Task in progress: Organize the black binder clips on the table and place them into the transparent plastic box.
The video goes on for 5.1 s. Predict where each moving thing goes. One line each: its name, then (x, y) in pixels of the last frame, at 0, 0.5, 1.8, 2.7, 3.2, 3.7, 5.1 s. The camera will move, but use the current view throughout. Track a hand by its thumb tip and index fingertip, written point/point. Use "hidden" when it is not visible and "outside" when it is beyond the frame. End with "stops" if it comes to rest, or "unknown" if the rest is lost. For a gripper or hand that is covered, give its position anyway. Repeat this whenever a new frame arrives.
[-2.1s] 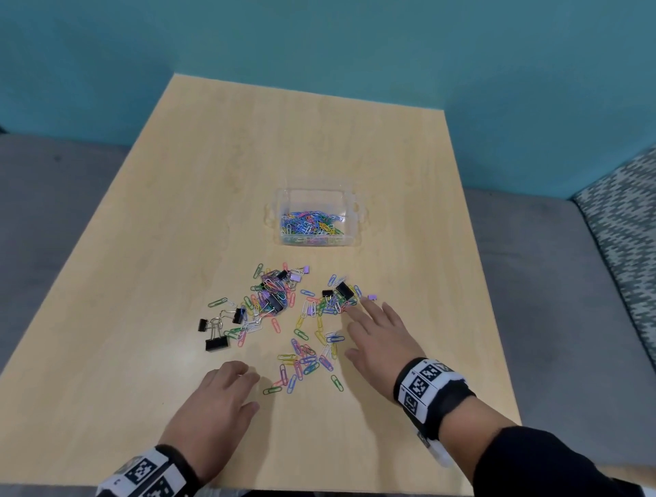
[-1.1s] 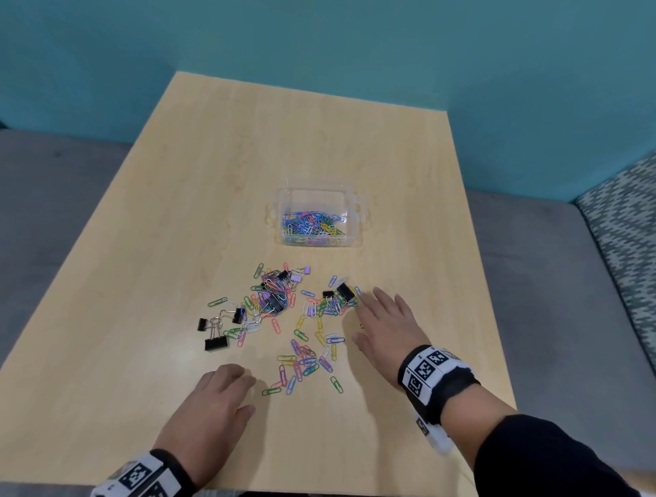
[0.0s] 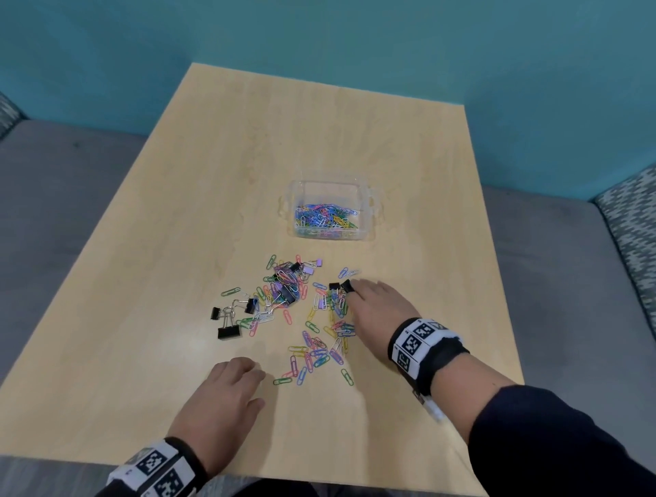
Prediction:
large black binder clip: (347, 286) (353, 286) (388, 295) (401, 290) stops
right hand: (362, 316)/(349, 299) (378, 319)/(358, 283) (395, 294)/(391, 293) (396, 340)/(380, 319) (379, 343)/(364, 325) (364, 332)/(347, 298) (357, 314)/(350, 293)

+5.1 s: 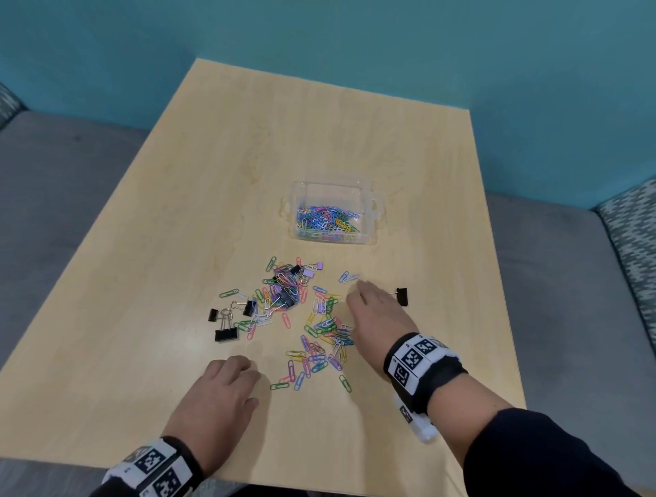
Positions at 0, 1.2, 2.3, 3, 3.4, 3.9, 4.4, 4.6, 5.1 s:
small purple binder clip: (321, 308) hidden (320, 369) (323, 424) (374, 383) (384, 362) stops
left hand: (248, 407)/(252, 393) (308, 368)/(304, 327) (272, 401)/(283, 368) (271, 400)/(283, 371) (273, 463)/(298, 427) (286, 421)/(283, 364) (302, 389)/(304, 337) (300, 382)/(305, 351) (285, 378)/(303, 352)
right hand: (357, 319)/(351, 298) (323, 360)/(330, 312) (358, 418)/(331, 372) (372, 489)/(330, 429) (408, 422)/(379, 375) (339, 390)/(331, 364) (321, 353)/(326, 322) (337, 363)/(321, 344) (343, 355)/(327, 348)

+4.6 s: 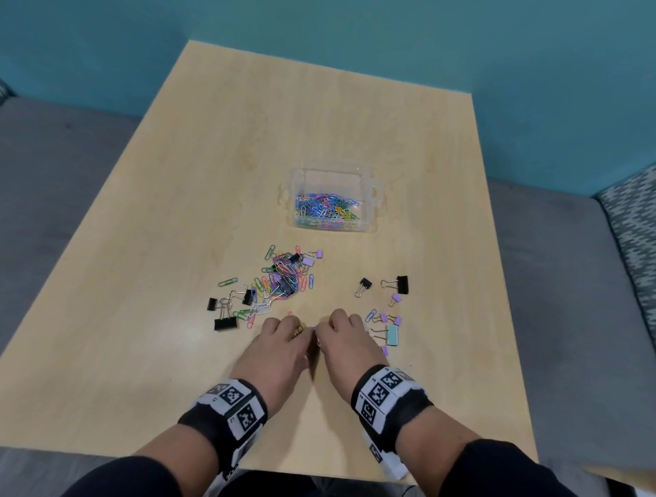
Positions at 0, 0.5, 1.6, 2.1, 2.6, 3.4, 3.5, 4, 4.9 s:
bunch of colored paper clips: (312, 336) (319, 340) (322, 339) (315, 338) (316, 334) (302, 341) (302, 340) (329, 197) (327, 207)
left hand: (300, 371)/(305, 339) (286, 366)/(303, 341) (296, 259)/(295, 244) (306, 351)/(304, 320) (284, 341)/(296, 338) (290, 329)/(291, 334) (291, 330)/(290, 334) (317, 186)/(319, 187) (288, 367)/(284, 347)
right hand: (338, 351)/(322, 333) (343, 343)/(327, 336) (353, 264)/(347, 247) (326, 347)/(322, 317) (347, 339)/(331, 333) (335, 341)/(316, 333) (327, 334)/(320, 331) (349, 193)/(349, 192) (345, 352)/(329, 336)

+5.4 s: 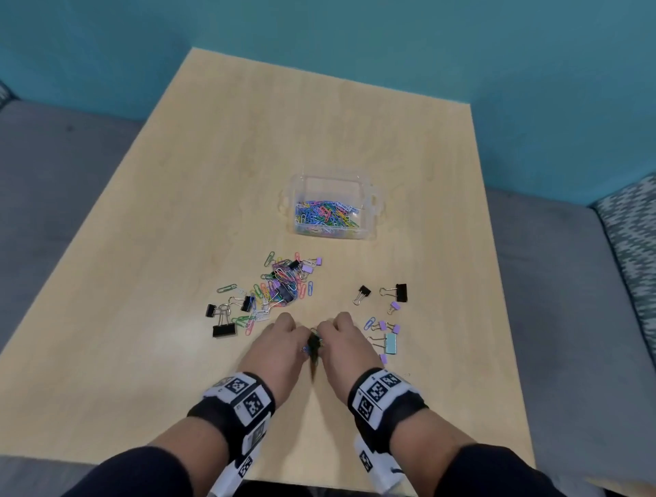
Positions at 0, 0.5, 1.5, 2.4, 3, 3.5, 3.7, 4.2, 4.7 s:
bunch of colored paper clips: (313, 344) (315, 336) (310, 333) (311, 327) (310, 333) (314, 331) (314, 331) (313, 335) (312, 338)
left hand: (302, 352)/(302, 348) (283, 353)/(293, 347) (308, 223)/(304, 208) (299, 340)/(296, 338) (287, 330)/(285, 334) (315, 196)/(317, 194) (303, 238)/(302, 236) (307, 348)/(307, 330) (294, 360)/(299, 352)
right hand: (331, 350)/(322, 341) (336, 343)/(329, 341) (354, 223)/(353, 213) (329, 338)/(318, 330) (341, 332)/(331, 330) (347, 198)/(347, 194) (353, 240)/(344, 229) (325, 345)/(315, 328) (333, 349)/(318, 339)

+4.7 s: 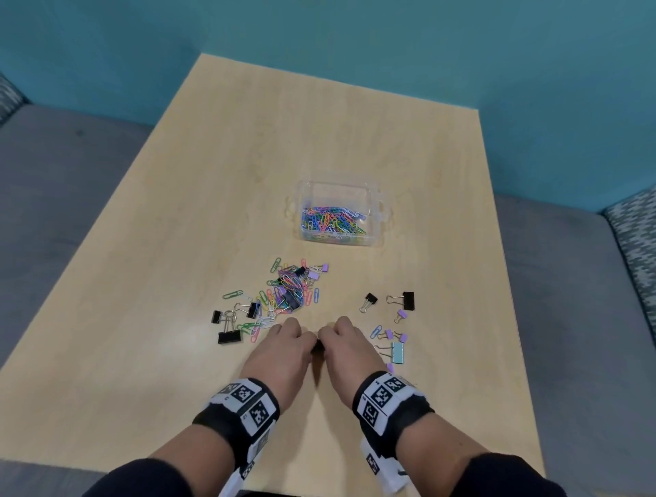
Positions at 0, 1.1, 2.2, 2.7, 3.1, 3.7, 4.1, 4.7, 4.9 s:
small purple binder clip: (325, 267) (325, 267) (346, 289) (358, 292) (367, 295) stops
large black binder clip: (291, 299) (291, 299) (291, 299) (291, 299) (291, 299) (284, 305) (281, 310) stops
bunch of colored paper clips: (318, 346) (336, 215) hidden hidden hidden hidden hidden hidden hidden
bunch of colored paper clips: hidden (314, 342) (314, 342) (314, 342) (304, 343) (291, 349) (291, 349) (283, 343) (279, 348)
left hand: (299, 369)/(305, 360) (324, 199)/(322, 195) (212, 368)/(212, 340) (214, 374)/(217, 345) (216, 375)/(218, 348) (266, 399)/(263, 360) (262, 412)/(258, 369) (277, 419)/(278, 380) (276, 424)/(276, 382)
right hand: (339, 358)/(324, 347) (353, 202)/(352, 199) (375, 320)/(346, 288) (354, 298)/(327, 269) (337, 342)/(317, 306) (316, 337)/(295, 310) (319, 336)/(295, 309) (328, 343)/(303, 314) (326, 344)/(303, 309)

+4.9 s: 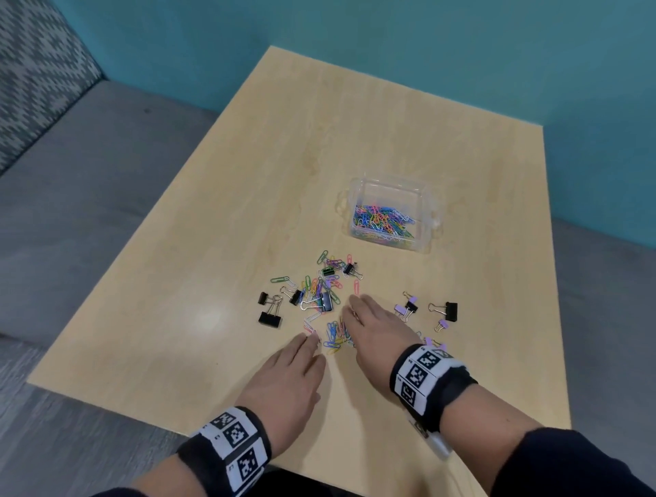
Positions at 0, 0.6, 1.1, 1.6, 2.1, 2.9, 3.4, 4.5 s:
large black binder clip: (325, 302) (325, 302) (324, 303) (325, 305) (392, 299) stops
medium black binder clip: (296, 297) (296, 297) (296, 297) (296, 297) (296, 297) (285, 301) (278, 304) hidden
large black binder clip: (270, 320) (270, 320) (270, 320) (270, 320) (270, 320) (263, 315) (256, 317) hidden
small black binder clip: (262, 298) (262, 298) (262, 298) (262, 298) (262, 298) (262, 298) (253, 296) (249, 295)
bunch of colored paper clips: (336, 336) (336, 336) (336, 336) (336, 336) (336, 336) (326, 343) (317, 349) (337, 345)
left hand: (310, 410)/(313, 370) (308, 379)/(309, 343) (311, 370)/(314, 348) (307, 395)/(312, 369) (327, 364)/(324, 329) (323, 313)/(320, 281) (299, 359)/(289, 332) (311, 309)/(325, 276)
right hand: (366, 341)/(346, 304) (359, 327)/(340, 287) (347, 328)/(328, 294) (344, 320)/(338, 307) (395, 313)/(391, 296) (355, 338)/(335, 311) (349, 350)/(331, 330) (339, 341)/(333, 304)

